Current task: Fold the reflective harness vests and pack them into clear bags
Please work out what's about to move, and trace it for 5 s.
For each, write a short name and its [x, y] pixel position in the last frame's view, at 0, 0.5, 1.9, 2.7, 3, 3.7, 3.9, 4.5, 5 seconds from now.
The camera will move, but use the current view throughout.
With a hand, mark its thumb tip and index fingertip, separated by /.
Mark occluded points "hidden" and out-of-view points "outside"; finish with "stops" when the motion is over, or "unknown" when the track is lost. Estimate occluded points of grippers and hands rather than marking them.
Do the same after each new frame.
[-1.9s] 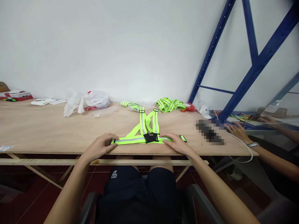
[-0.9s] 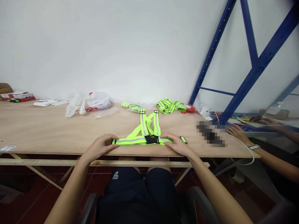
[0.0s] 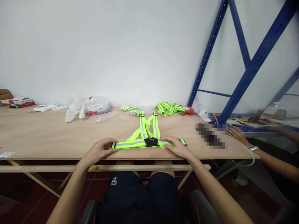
neon reflective harness vest: [147, 134] [147, 134] [155, 132] [152, 132] [153, 131] [153, 131] [149, 126] stops
left hand: [118, 148]/[119, 143] [117, 146]/[118, 139] [158, 128]/[155, 124] [168, 147]/[166, 142] [169, 149]/[168, 145] [166, 153]/[162, 149] [166, 154]/[161, 148] [153, 148]/[155, 155] [146, 144]/[149, 144]
right hand: [164, 145]/[160, 141] [165, 145]/[159, 141] [155, 153]/[151, 143] [182, 144]/[179, 134] [182, 147]/[178, 139] [163, 137]/[160, 125] [145, 139]/[141, 130] [140, 141]/[137, 141] [143, 136]/[137, 134]

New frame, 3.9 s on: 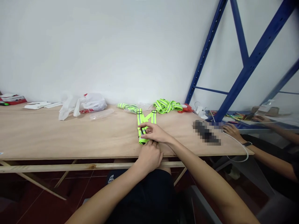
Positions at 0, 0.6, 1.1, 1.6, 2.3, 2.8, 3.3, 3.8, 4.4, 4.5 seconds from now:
neon reflective harness vest: [146, 124] [146, 125] [146, 124] [146, 128] [148, 133] [147, 135] [148, 130] stops
left hand: [163, 152]/[158, 146] [150, 146]/[151, 153] [143, 142]/[146, 142] [146, 144]/[145, 141] [149, 157]/[146, 150] [146, 157]/[146, 154] [147, 139]/[145, 141] [147, 134]/[146, 136] [147, 135]/[147, 138] [147, 136]/[147, 138]
right hand: [141, 137]/[138, 128] [137, 140]/[134, 139] [140, 135]/[134, 132] [151, 144]/[147, 136] [153, 156]/[149, 144] [156, 155]/[150, 148] [155, 139]/[151, 136] [153, 134]/[151, 133] [153, 139]/[151, 132] [154, 140]/[152, 133]

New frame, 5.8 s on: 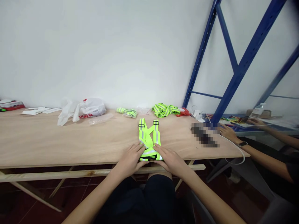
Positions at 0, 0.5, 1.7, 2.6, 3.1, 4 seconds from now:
neon reflective harness vest: [149, 141] [150, 139] [149, 138] [148, 140] [148, 147] [147, 140]
left hand: [147, 161]/[149, 148] [150, 140]/[147, 148] [152, 147]/[146, 143] [147, 154]/[142, 146] [146, 164]/[145, 152] [145, 136]/[141, 134]
right hand: [156, 160]/[152, 148] [156, 144]/[155, 146] [152, 149]/[153, 142] [153, 153]/[151, 144] [153, 164]/[152, 150] [149, 138]/[155, 144]

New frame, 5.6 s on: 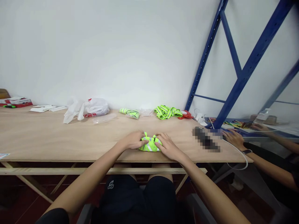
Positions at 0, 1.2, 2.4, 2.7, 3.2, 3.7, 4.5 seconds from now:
left hand: [149, 139]/[144, 142] [150, 135]/[149, 129] [144, 148]/[147, 137] [147, 150]/[149, 139] [147, 149]/[149, 143] [125, 125]/[127, 121] [112, 123]/[114, 116]
right hand: [156, 142]/[154, 141] [146, 147]/[148, 132] [146, 146]/[147, 137] [146, 147]/[146, 137] [147, 147]/[143, 135] stops

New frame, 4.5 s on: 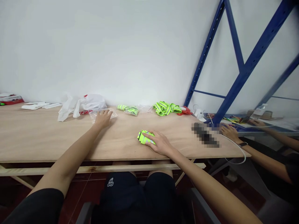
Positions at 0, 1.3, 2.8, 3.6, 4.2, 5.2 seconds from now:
neon reflective harness vest: [146, 138] [161, 134] [165, 137] [163, 140] [166, 137] [171, 140]
clear zip bag: [103, 116] [130, 131] [143, 132] [148, 134] [154, 131] [159, 134]
left hand: [110, 120]/[112, 113] [129, 143]/[131, 131] [158, 148]/[164, 125] [160, 147]/[162, 134] [164, 142]/[167, 132] [174, 149]/[177, 134]
right hand: [146, 143]/[142, 134] [160, 137]/[158, 129] [165, 141]/[163, 132] [165, 143]/[161, 133] [164, 137]/[167, 129] [179, 127]/[174, 126]

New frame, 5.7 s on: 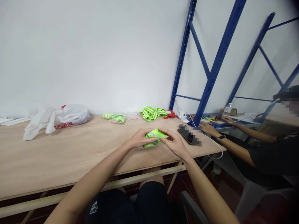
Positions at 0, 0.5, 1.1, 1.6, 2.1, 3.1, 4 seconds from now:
neon reflective harness vest: [154, 138] [157, 140] [153, 144] [153, 144] [157, 144] [149, 146] [148, 151]
clear zip bag: [151, 140] [152, 144] [150, 146] [153, 145] [156, 143] [151, 145] [148, 149]
left hand: [158, 139]/[159, 133] [163, 142]/[163, 134] [157, 145]/[159, 130] [159, 135]/[158, 129] [164, 126]/[165, 133] [160, 125]/[153, 133] [145, 129]/[146, 135]
right hand: [160, 137]/[158, 129] [163, 134]/[163, 133] [160, 136]/[162, 137] [163, 132]/[160, 135] [167, 135]/[165, 135] [163, 139]/[167, 146] [158, 135]/[160, 141]

